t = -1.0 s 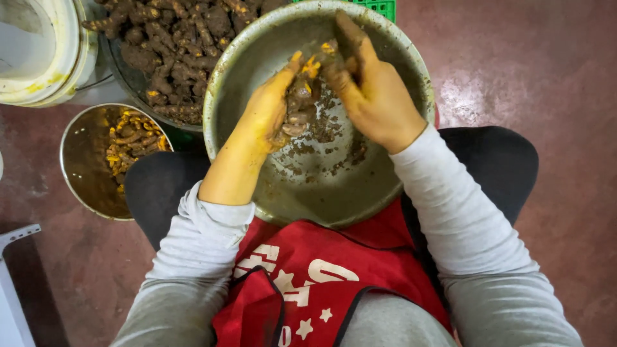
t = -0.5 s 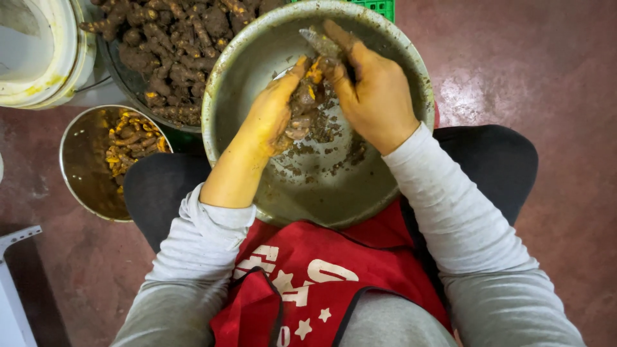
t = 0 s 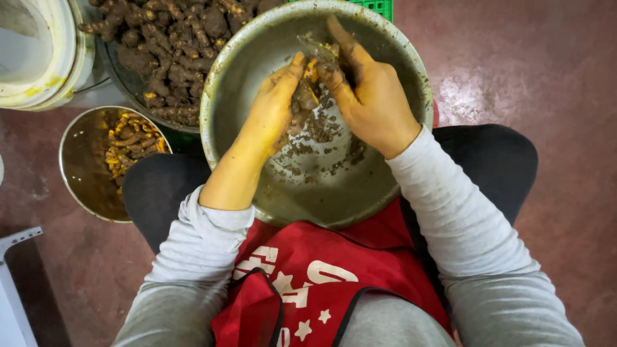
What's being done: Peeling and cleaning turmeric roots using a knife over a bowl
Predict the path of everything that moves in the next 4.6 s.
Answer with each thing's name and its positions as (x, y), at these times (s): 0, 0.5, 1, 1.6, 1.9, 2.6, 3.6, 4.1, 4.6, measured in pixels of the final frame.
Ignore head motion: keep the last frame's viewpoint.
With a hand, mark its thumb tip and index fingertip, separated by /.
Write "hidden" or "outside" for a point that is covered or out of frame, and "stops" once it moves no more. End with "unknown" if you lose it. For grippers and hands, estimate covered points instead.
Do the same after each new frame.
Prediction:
muddy orange turmeric root: (308, 89) (311, 85) (313, 68) (304, 72) (306, 73) (310, 73) (310, 74) (298, 70) (296, 76)
small paring knife: (330, 56) (335, 55) (337, 53) (325, 53) (323, 55) (338, 41) (334, 48) (349, 55) (369, 52)
left hand: (299, 62)/(313, 59) (302, 60)/(319, 75) (303, 65)/(296, 87) (307, 89)/(300, 84) (312, 92)/(303, 78) (312, 95)/(305, 69) (301, 91)/(301, 63) (306, 91)/(282, 47) (304, 96)/(293, 43)
right hand: (325, 67)/(331, 18) (328, 67)/(326, 26) (331, 63)/(323, 31) (324, 67)/(335, 15) (323, 68)/(338, 17) (338, 55)/(328, 46) (335, 55)/(321, 56) (350, 44)/(335, 68) (329, 84)/(339, 69)

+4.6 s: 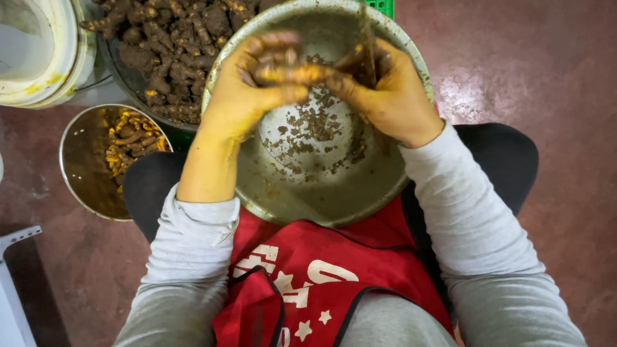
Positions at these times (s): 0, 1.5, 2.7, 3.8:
muddy orange turmeric root: (297, 74) (279, 104) (270, 97) (287, 84)
small paring knife: (369, 50) (304, 127) (295, 126) (309, 98)
left hand: (305, 94)/(294, 41) (288, 44)/(291, 27) (267, 36)/(280, 17) (256, 33)/(294, 33)
right hand: (330, 81)/(340, 67) (301, 133)/(316, 126) (286, 136)/(307, 124) (293, 114)/(299, 104)

